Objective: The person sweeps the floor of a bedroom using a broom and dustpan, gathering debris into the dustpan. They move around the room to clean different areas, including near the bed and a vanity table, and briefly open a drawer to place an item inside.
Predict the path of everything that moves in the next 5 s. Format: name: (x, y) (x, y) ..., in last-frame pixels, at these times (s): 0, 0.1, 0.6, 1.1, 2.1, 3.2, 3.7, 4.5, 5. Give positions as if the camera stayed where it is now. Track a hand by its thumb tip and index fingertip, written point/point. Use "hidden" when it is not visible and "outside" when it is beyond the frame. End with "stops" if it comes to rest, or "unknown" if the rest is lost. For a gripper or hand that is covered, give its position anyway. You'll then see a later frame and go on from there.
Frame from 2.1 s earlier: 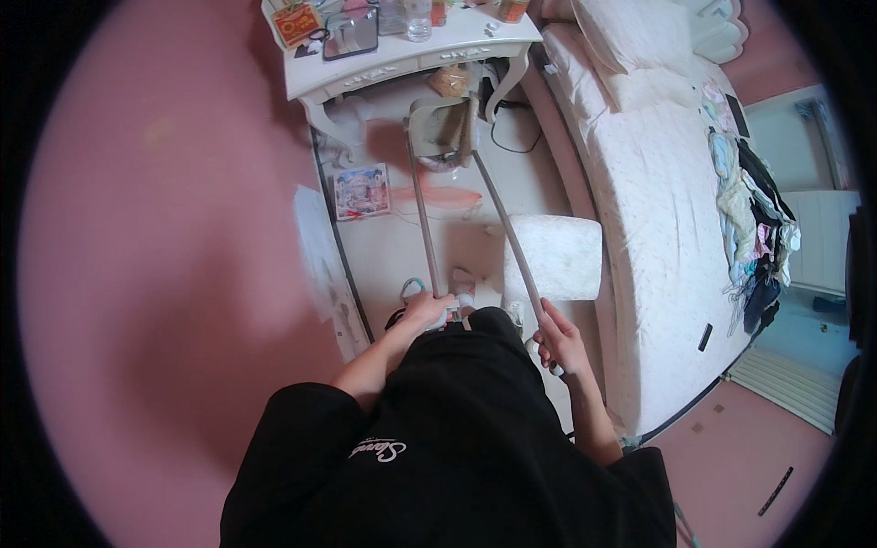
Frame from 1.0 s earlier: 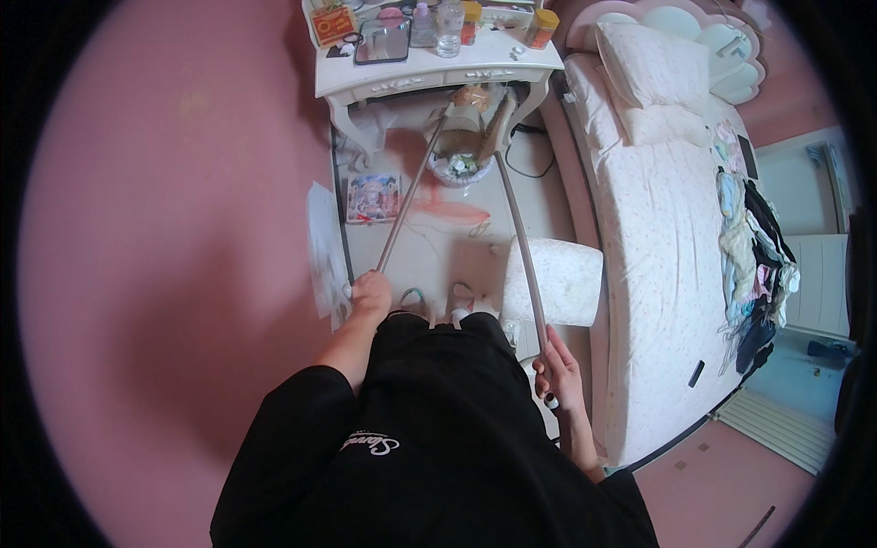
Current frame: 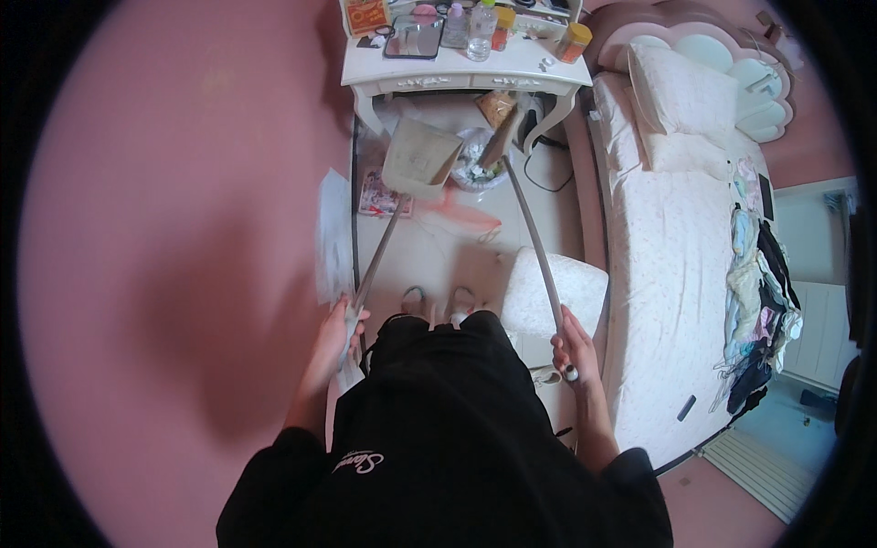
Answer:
long-handled broom: (525, 208) (523, 202) (517, 219) (499, 245) (373, 334) (403, 328) (396, 333) (393, 346) (446, 387)
long-handled dustpan: (418, 162) (408, 179) (384, 266) (365, 288) (375, 320) (435, 292) (425, 298) (419, 314) (482, 376)
white cushioned stool: (555, 296) (555, 296) (555, 296) (555, 296) (555, 296) (551, 293) (539, 288) (523, 331) (565, 468)
left hand: (344, 294)/(366, 316) (334, 313)/(358, 339) (364, 365)/(354, 381) (350, 353)/(340, 345) (374, 358)/(391, 368) (388, 386)/(388, 386) (377, 396)/(377, 393) (382, 397)/(382, 396) (402, 407)/(418, 414)
right hand: (568, 320)/(561, 308) (557, 306)/(555, 296) (560, 335)/(557, 322) (592, 413)/(577, 398) (364, 376)/(367, 374) (562, 328)/(548, 318) (550, 321)/(539, 301) (547, 357)/(535, 338) (547, 485)/(550, 471)

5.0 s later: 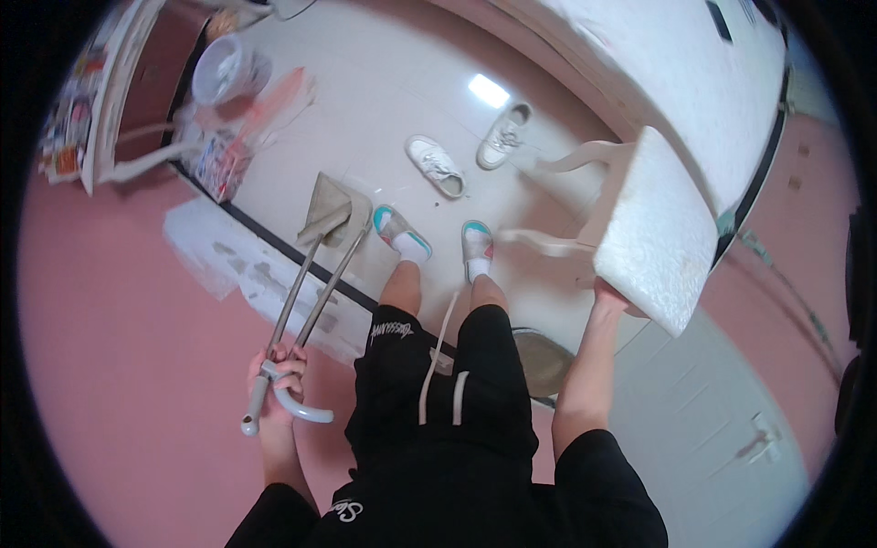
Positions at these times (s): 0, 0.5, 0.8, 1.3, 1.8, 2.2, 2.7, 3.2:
long-handled broom: (299, 278) (333, 254) (333, 260) (324, 234) (323, 221) (324, 218) (322, 216) (330, 209)
long-handled dustpan: (343, 215) (404, 198) (402, 209) (379, 178) (376, 172) (374, 168) (372, 166) (376, 151)
white cushioned stool: (647, 227) (619, 322) (625, 306) stops
white sneaker: (436, 166) (436, 166) (436, 166) (436, 166) (440, 155) (469, 126) stops
white sneaker: (504, 136) (504, 136) (504, 136) (504, 136) (504, 136) (515, 140) (488, 145) (499, 97)
left hand: (261, 351)/(277, 345) (260, 345)/(286, 341) (258, 340)/(283, 338) (245, 343)/(262, 348) (255, 328)/(270, 331) (264, 322)/(279, 321) (263, 317)/(278, 312) (272, 337)/(276, 346)
right hand: (646, 272)/(634, 246) (580, 317)/(584, 310) (541, 281)/(533, 278) (461, 214)/(467, 209) (478, 153)/(478, 151) (507, 135)/(522, 124) (467, 125)/(485, 125) (399, 174)/(402, 176)

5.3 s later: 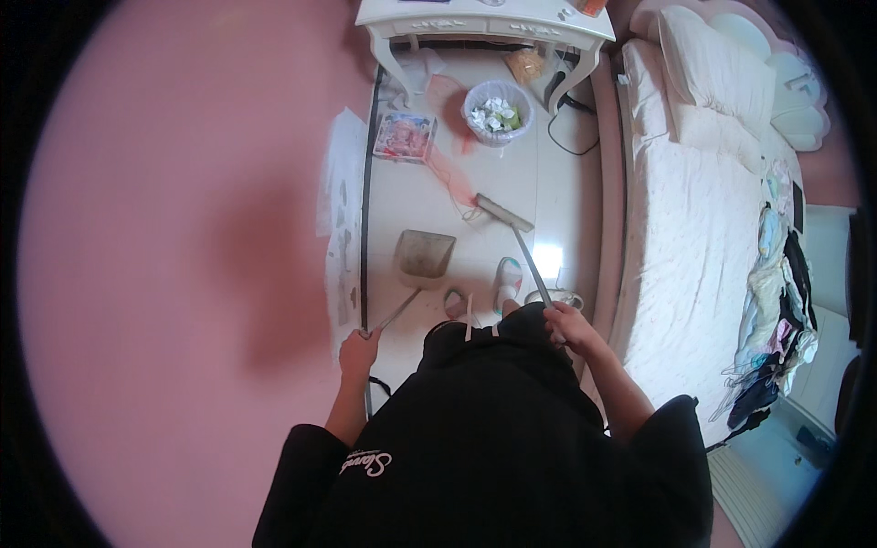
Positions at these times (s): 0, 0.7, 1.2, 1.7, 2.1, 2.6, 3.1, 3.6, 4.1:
long-handled broom: (523, 249) (471, 272) (454, 300) (449, 267) (426, 290) (443, 285) (524, 265) (493, 270) (433, 254)
long-handled dustpan: (423, 259) (389, 281) (387, 285) (391, 304) (386, 308) (383, 311) (371, 316) stops
thin piece of string: (471, 215) (413, 255) (383, 285) (358, 320) (360, 332) (265, 423) stops
left hand: (381, 328)/(368, 338) (379, 321)/(372, 331) (379, 330)/(374, 338) (380, 352)/(373, 357) (391, 351)/(382, 359) (377, 356)/(370, 355) (361, 354)/(353, 353) (368, 371)/(361, 375) (368, 375)/(363, 373)
right hand: (546, 311)/(546, 314) (517, 311)/(517, 314) (509, 332)/(508, 329) (488, 301)/(491, 289) (466, 309)/(470, 312) (523, 319)/(519, 307) (575, 304)/(573, 298) (559, 285)/(555, 285) (476, 285)/(478, 277)

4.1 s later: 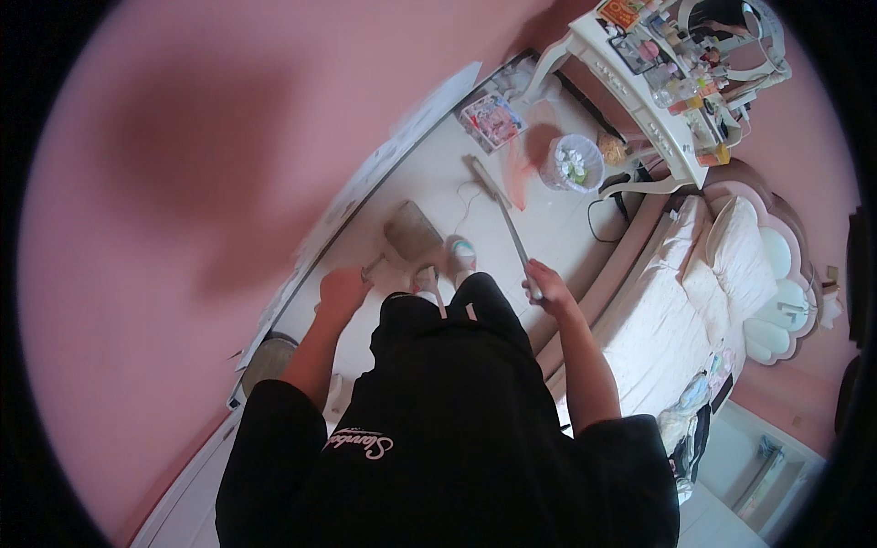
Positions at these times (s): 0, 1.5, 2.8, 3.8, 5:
long-handled broom: (508, 221) (501, 301) (396, 306) (443, 347) (617, 237)
long-handled dustpan: (410, 234) (388, 278) (377, 279) (392, 266) (453, 181)
thin piece of string: (466, 203) (482, 285) hidden hidden hidden
left hand: (367, 284)/(360, 278) (339, 349)/(334, 340) (324, 348)/(327, 348) (341, 342)/(334, 335) (441, 179)/(431, 171)
right hand: (530, 268)/(526, 265) (510, 368)/(506, 359) (431, 357)/(430, 346) (514, 431)/(513, 419) (659, 279)/(652, 274)

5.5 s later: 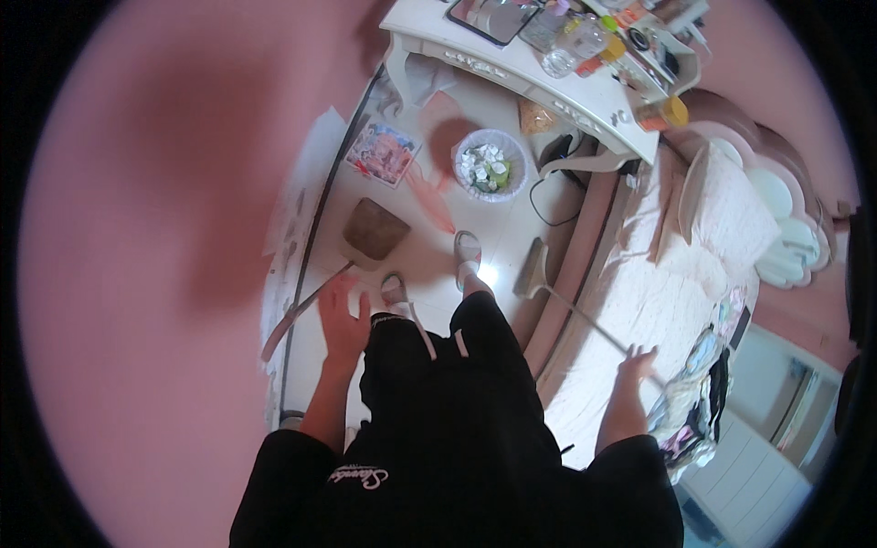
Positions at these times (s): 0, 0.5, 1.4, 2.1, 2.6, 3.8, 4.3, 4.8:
red mesh bag: (430, 196) (430, 196) (462, 181) (482, 150) (527, 136) (506, 80) (497, 75) (489, 62)
white vanity drawer: (477, 66) (477, 66) (477, 66) (477, 66) (493, 72) (478, 110) (478, 110) (472, 107)
left hand: (362, 295)/(351, 279) (430, 219)/(426, 217) (452, 178)/(454, 170) (465, 137)/(459, 134) (495, 65)/(495, 78) (474, 110)/(478, 119) stops
right hand: (656, 344)/(652, 351) (441, 218)/(448, 200) (459, 170)/(453, 165) (473, 148)/(477, 139) (522, 141)/(526, 130) (520, 102)/(511, 92) (500, 102)/(494, 87) (498, 84)/(490, 74)

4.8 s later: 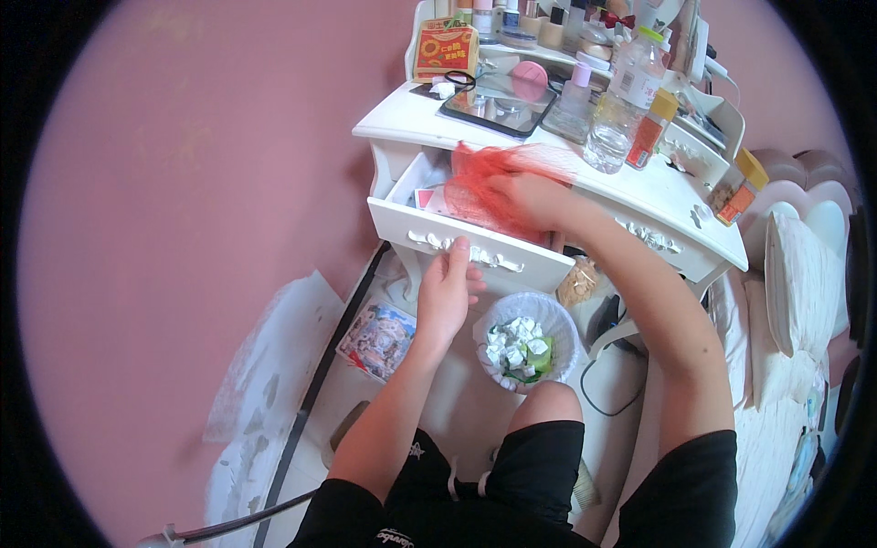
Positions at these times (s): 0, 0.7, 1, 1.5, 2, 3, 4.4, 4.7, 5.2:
red mesh bag: (493, 185) (516, 190) (496, 180) (471, 187) (481, 180) (478, 170) hidden hidden hidden
white vanity drawer: (469, 240) (479, 241) (479, 241) (475, 232) (474, 220) (480, 210) hidden hidden hidden
lined wastebasket: (526, 342) (526, 342) (526, 342) (526, 342) (526, 342) (526, 342) (574, 377) stops
colorful illustrated box: (378, 340) (378, 340) (378, 340) (378, 340) (378, 340) (378, 340) (396, 337) (382, 342) (371, 346)
left hand: (463, 238)/(475, 260) (507, 215)/(497, 211) (500, 208)/(491, 209) (516, 263)/(472, 228) (517, 250)/(476, 215) (514, 251)/(482, 208) (401, 374)/(402, 373) (385, 371)/(385, 373) (391, 392)/(369, 385)
right hand: (507, 203)/(495, 192) (545, 232)/(539, 220) (531, 213)/(507, 185) (497, 193)/(499, 165) (525, 203)/(538, 174) (486, 202)/(495, 178) (611, 398)/(612, 402) (601, 474)/(588, 484) (515, 528)/(520, 540)

